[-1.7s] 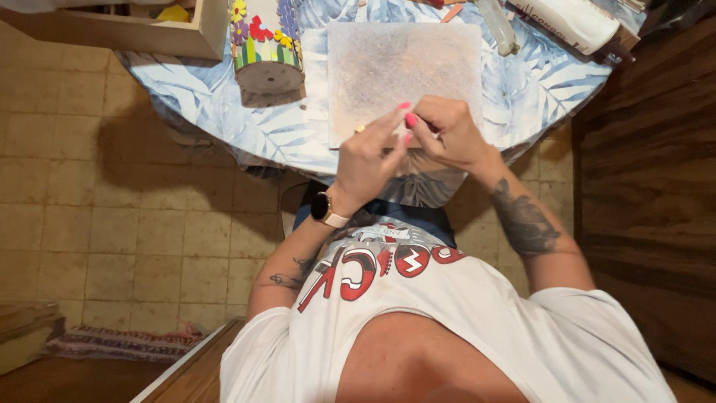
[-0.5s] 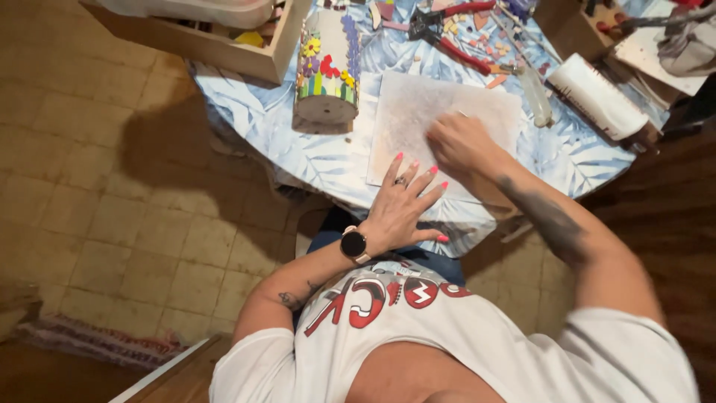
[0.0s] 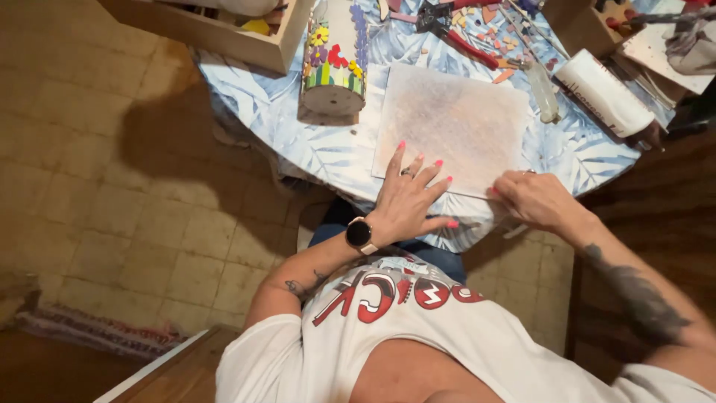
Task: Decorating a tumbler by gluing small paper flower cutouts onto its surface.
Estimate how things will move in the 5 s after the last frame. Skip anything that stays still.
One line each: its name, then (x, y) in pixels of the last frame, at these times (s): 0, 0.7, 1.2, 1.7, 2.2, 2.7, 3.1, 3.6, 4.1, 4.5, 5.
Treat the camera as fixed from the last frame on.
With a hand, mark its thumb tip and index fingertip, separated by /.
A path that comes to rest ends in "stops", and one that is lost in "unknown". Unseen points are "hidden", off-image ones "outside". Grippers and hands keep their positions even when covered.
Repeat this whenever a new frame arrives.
left hand: (456, 225)/(450, 180) (454, 184)/(464, 166) (461, 204)/(457, 168) (450, 223)/(454, 180) (452, 228)/(453, 177) (451, 230)/(451, 177) (452, 231)/(452, 179) (464, 192)/(477, 168) (463, 182)/(476, 158) (465, 187)/(470, 157) (452, 226)/(456, 181)
right hand: (496, 197)/(506, 194) (469, 168)/(457, 187) (470, 184)/(478, 188) (413, 107)/(423, 104) (430, 128)/(437, 127) (487, 188)/(492, 183) (439, 130)/(448, 127) (468, 184)/(468, 195) (467, 162)/(471, 187) (467, 168)/(467, 185) (456, 146)/(459, 154)

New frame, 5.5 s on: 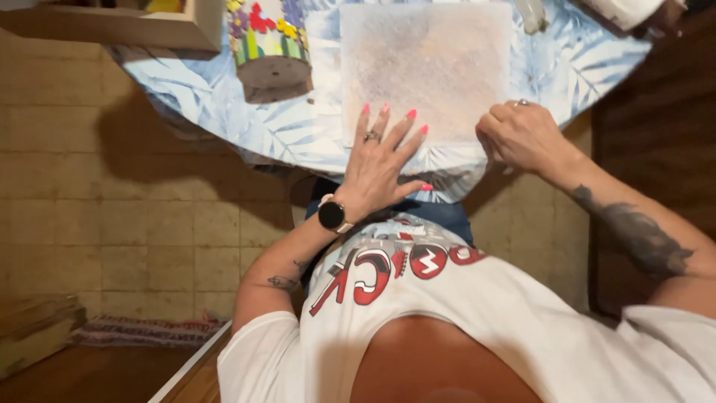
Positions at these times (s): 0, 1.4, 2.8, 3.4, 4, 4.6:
small red petal piece: hidden (439, 127) hidden (442, 128) (444, 128) (420, 111)
left hand: (430, 187)/(425, 128) (429, 136)/(441, 109) (429, 180)/(421, 141) (433, 139)/(446, 111) (433, 139)/(445, 116) (412, 122)/(422, 100)
right hand: (485, 124)/(497, 133) (446, 125)/(441, 138) (491, 144)/(500, 142) (449, 127)/(446, 142) (455, 125)/(444, 139) (424, 116)/(429, 125)

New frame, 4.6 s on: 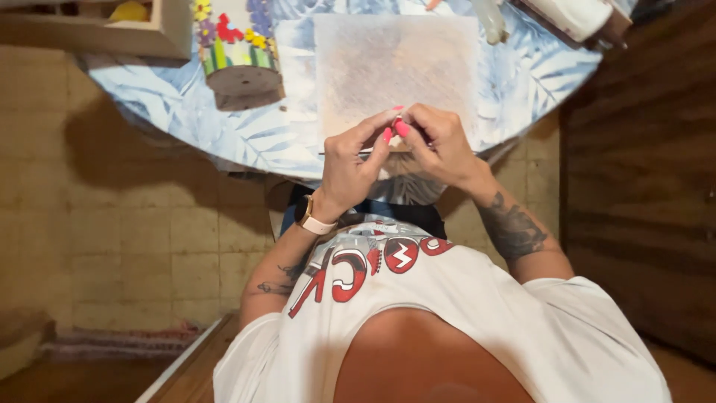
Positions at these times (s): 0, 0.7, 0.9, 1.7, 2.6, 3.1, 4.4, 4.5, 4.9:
small red petal piece: (396, 122) (354, 92) (315, 70) (266, 52) outside (234, 2) (240, 11) stops
left hand: (389, 132)/(398, 111) (353, 101)/(351, 81) (315, 86)/(308, 69) (272, 68)/(249, 55) (230, 82)/(204, 69) (226, 83)/(204, 67) (224, 81)/(206, 64) stops
right hand: (400, 126)/(405, 135) (361, 87)/(370, 97) (324, 73)/(319, 65) (277, 45)/(281, 50) outside (239, 7)/outside outside (250, 3)/outside (246, 11)/(244, 2)

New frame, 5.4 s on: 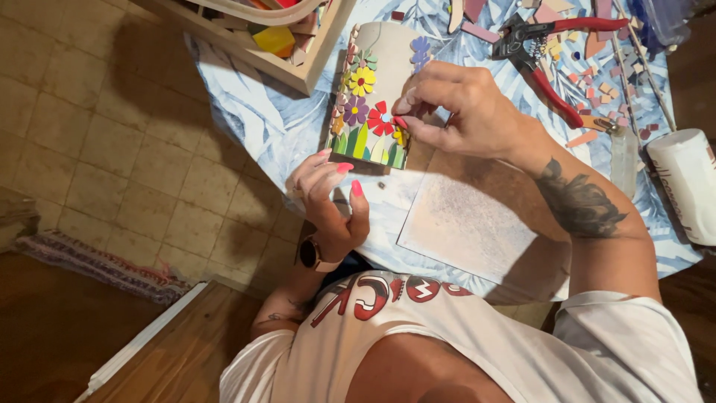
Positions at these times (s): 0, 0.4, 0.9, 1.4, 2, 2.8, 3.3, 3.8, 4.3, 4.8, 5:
small red tile piece: hidden hidden hidden hidden hidden hidden hidden hidden hidden (487, 240) (489, 268)
left hand: (350, 187)/(343, 173) (351, 187)/(344, 173) (350, 189)/(343, 173) (346, 190)/(342, 174) (346, 189)/(342, 173) (346, 190)/(342, 174) (345, 190)/(336, 173) (345, 212)/(338, 199) (390, 298)/(386, 281) (492, 282)/(502, 251) (489, 280)/(500, 262)
right hand: (402, 120)/(400, 112) (402, 124)/(400, 110) (402, 121)/(399, 106) (402, 118)/(401, 105) (399, 114)/(396, 100) (398, 114)/(396, 94) (413, 108)/(409, 89) (551, 71)/(542, 80) (504, 108)/(507, 104) (499, 242)/(495, 239) (491, 264)/(490, 255)

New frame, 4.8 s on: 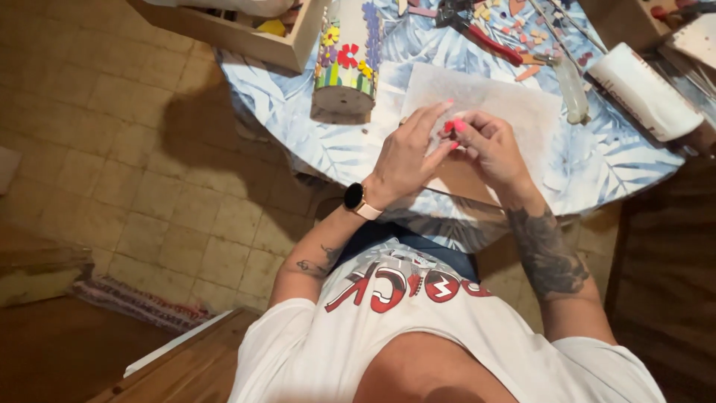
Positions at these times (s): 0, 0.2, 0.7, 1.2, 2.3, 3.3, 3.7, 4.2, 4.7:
small red tile piece: (450, 127) (449, 135) (440, 138) hidden hidden (440, 163) (442, 172) hidden hidden
left hand: (453, 144)/(449, 106) (452, 147)/(453, 121) (443, 145)/(442, 128) (457, 213)/(454, 183) (442, 236)/(446, 194) (439, 175)/(440, 157) (442, 179)/(445, 166) (443, 241)/(455, 199) (443, 241)/(453, 198)
right hand: (458, 123)/(457, 127) (450, 130)/(450, 129) (448, 133)/(453, 128) (476, 171)/(485, 168) (412, 134)/(421, 131) (443, 157)/(442, 189) (450, 162)/(442, 186) (463, 184)/(471, 184) (473, 189)/(483, 190)

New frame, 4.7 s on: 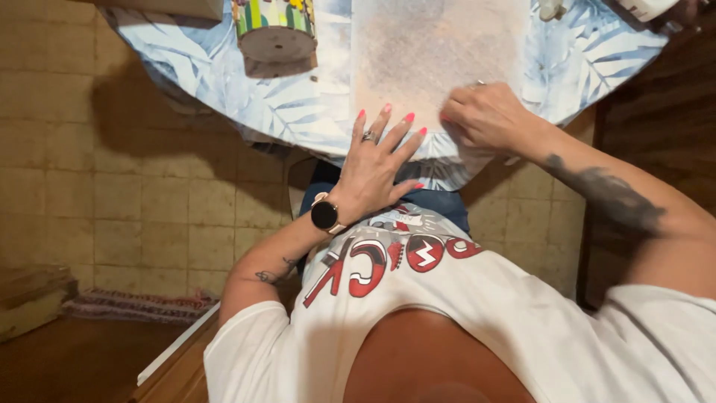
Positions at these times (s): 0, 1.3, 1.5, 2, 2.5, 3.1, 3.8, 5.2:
small red tile piece: hidden (420, 118) (421, 121) hidden hidden hidden hidden (417, 93)
left hand: (419, 184)/(422, 135) (423, 128)/(421, 109) (420, 131)/(420, 110) (435, 169)/(426, 127) (415, 185)/(423, 132) (409, 183)/(420, 133) (407, 183)/(420, 131) (413, 111)/(416, 80)
right hand: (442, 120)/(453, 118) (425, 115)/(416, 139) (433, 112)/(425, 142) (446, 130)/(459, 127) (396, 73)/(408, 77) (396, 74)/(403, 71) (454, 121)/(463, 117) (424, 90)/(420, 111)

